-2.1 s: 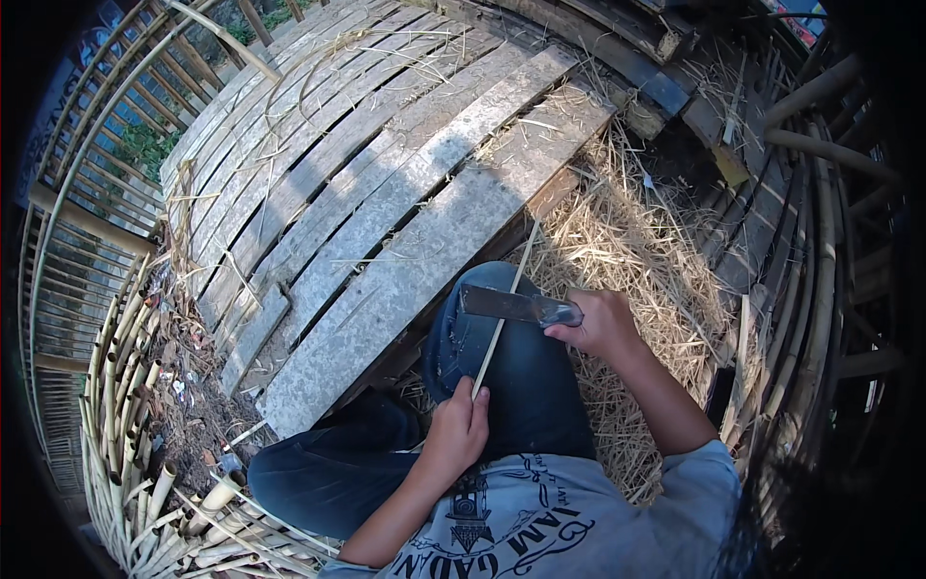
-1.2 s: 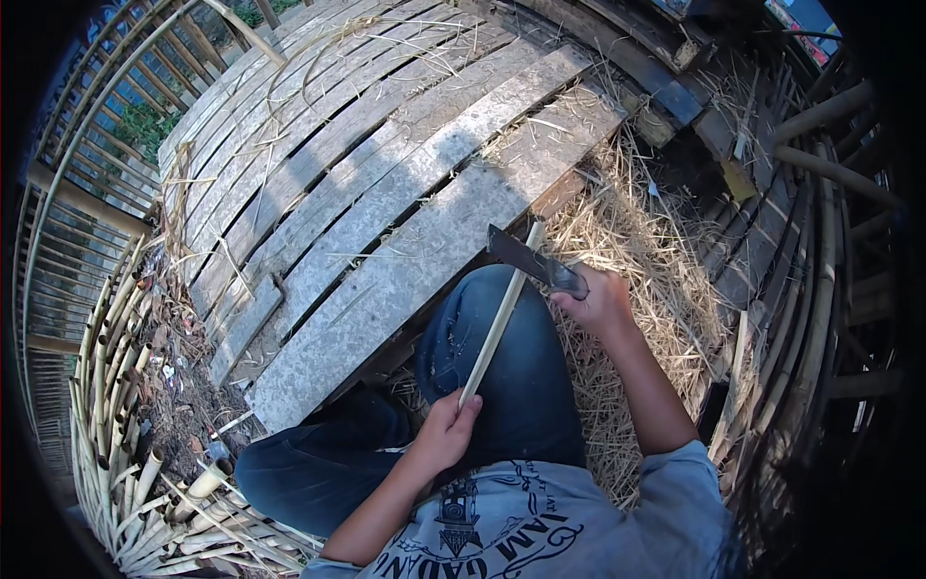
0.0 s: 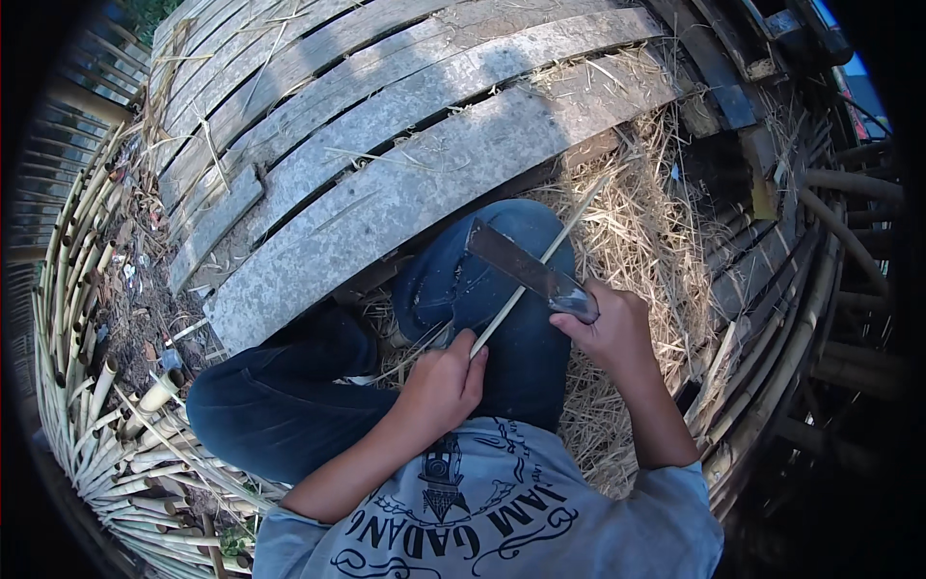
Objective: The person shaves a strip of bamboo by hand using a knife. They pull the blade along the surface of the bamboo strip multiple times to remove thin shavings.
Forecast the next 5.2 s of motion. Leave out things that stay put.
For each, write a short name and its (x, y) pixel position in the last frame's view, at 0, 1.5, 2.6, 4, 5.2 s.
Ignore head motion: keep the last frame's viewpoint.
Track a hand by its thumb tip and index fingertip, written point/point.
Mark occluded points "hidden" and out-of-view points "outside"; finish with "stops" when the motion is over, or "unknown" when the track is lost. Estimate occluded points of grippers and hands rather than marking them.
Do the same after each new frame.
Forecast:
metal cleaver knife: (532, 274) (565, 259) (546, 224) (547, 257) (535, 287)
thin bamboo strip: (543, 262) (543, 274) (513, 265) stops
left hand: (481, 350)/(470, 356) (484, 354)/(473, 356) (484, 359)/(454, 367) stops
right hand: (546, 321)/(586, 312) (580, 319)/(575, 304) (564, 297)/(569, 283) (575, 339)/(575, 326) (559, 362)/(564, 352)

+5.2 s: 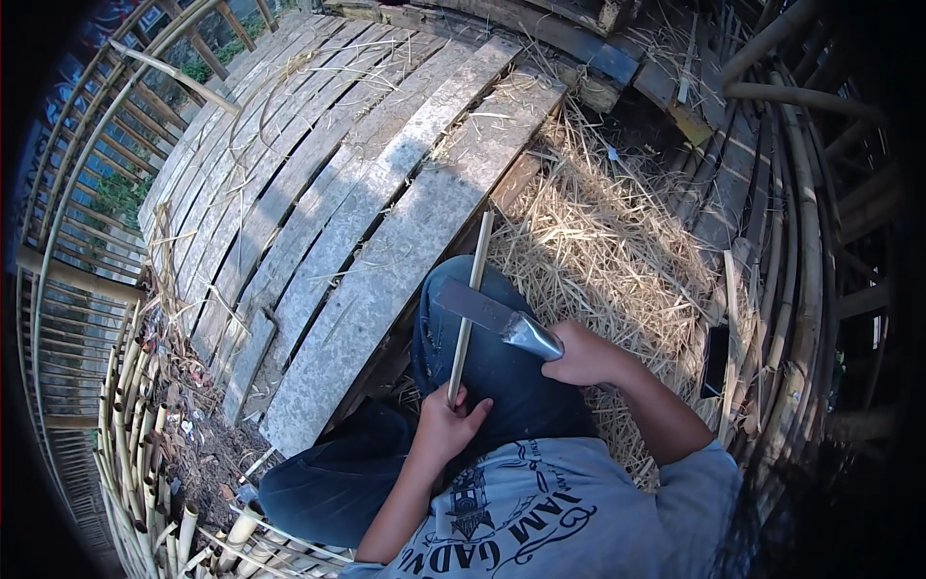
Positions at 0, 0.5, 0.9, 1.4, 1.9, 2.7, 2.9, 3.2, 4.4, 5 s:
metal cleaver knife: (501, 318) (495, 273) (490, 309) (497, 297) (502, 287) (510, 271) (499, 303) (500, 305) (495, 340) (493, 338)
thin bamboo strip: (469, 313) (468, 309) (471, 316) (474, 311) (473, 314) (470, 313) (467, 318) (468, 319) (469, 317) (463, 349)
left hand: (489, 402)/(458, 409) (488, 405)/(457, 411) (490, 403)/(458, 410) (489, 405)/(459, 411) (491, 405)/(459, 412) (490, 406)/(459, 412) (486, 408)/(455, 417) (486, 409)/(454, 418) (490, 409)/(454, 422) (465, 462)/(456, 461)
right hand: (550, 370)/(553, 360) (543, 338)/(545, 331) (543, 353)/(541, 338) (553, 343)/(551, 328) (559, 335)/(558, 324) (559, 333)/(554, 317) (559, 345)/(552, 329) (558, 349)/(554, 334) (554, 383)/(548, 370) (545, 383)/(534, 364)

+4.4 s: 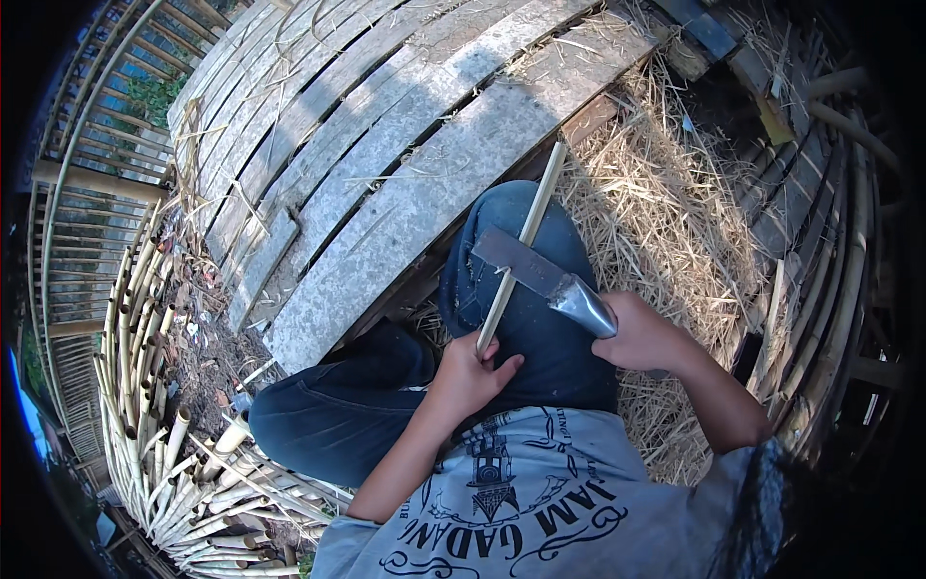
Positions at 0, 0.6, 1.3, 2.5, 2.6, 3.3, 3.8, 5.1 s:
metal cleaver knife: (546, 279) (543, 277) (560, 265) (564, 258) (566, 259) (564, 265) (574, 230) (583, 238)
thin bamboo strip: (522, 248) (507, 282) (515, 250) (528, 241) (531, 242) (531, 240) (532, 242) (539, 241)
left hand: (522, 356)/(481, 363) (483, 411)/(472, 407) (475, 377)/(470, 386) (485, 365)/(481, 371) (484, 365)/(481, 371) (487, 364)/(484, 367) (485, 365)/(482, 368) (492, 362)/(485, 367)

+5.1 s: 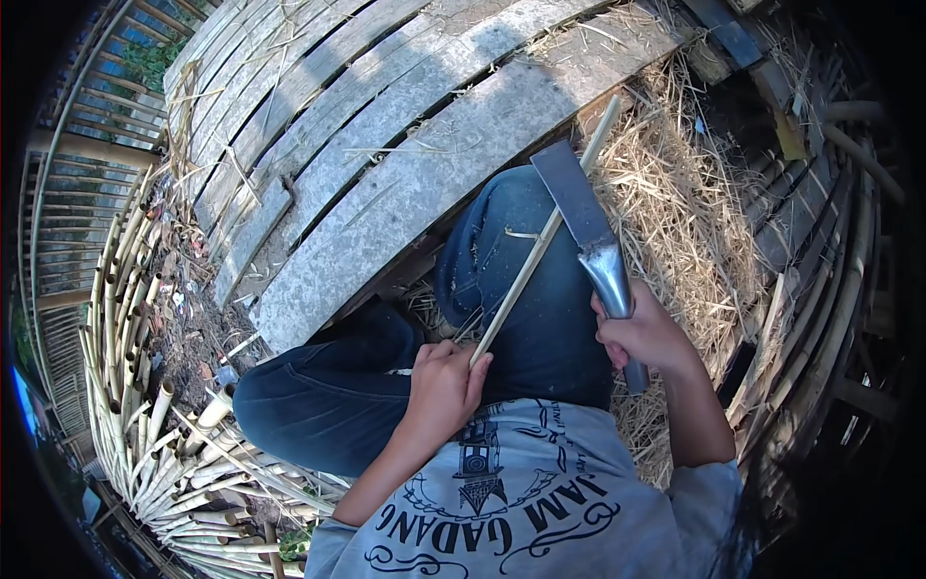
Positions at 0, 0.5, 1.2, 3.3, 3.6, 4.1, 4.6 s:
metal cleaver knife: (593, 234) (594, 240) (562, 279) (546, 308) (570, 286) (560, 295) (540, 316)
right hand: (598, 331)/(601, 317) (595, 349)/(598, 333) (583, 358)/(586, 345) (577, 400)/(580, 388) (581, 373)/(587, 367) (566, 399)/(573, 384) (571, 417)/(571, 399)

